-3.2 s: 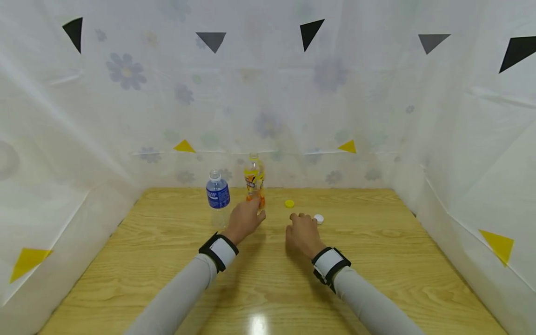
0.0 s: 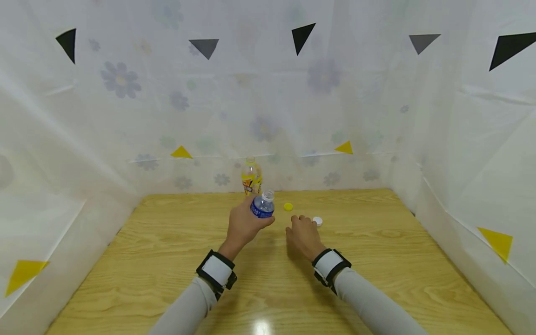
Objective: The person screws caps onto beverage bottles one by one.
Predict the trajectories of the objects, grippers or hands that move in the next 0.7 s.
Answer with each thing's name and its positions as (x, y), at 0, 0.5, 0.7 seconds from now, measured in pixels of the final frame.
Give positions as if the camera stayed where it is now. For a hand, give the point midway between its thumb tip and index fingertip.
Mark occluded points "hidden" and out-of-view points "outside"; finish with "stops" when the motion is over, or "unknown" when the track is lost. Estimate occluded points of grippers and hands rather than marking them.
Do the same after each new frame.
right hand: (292, 226) (293, 224) (296, 209)

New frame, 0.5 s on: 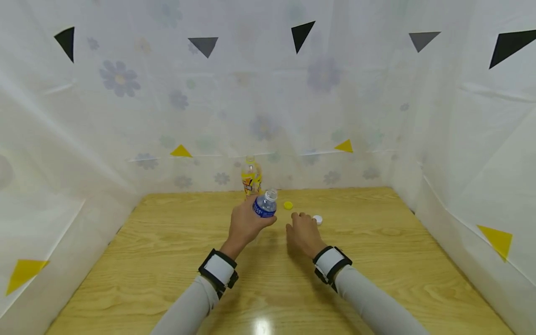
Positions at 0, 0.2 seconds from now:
right hand: (293, 223) (296, 208)

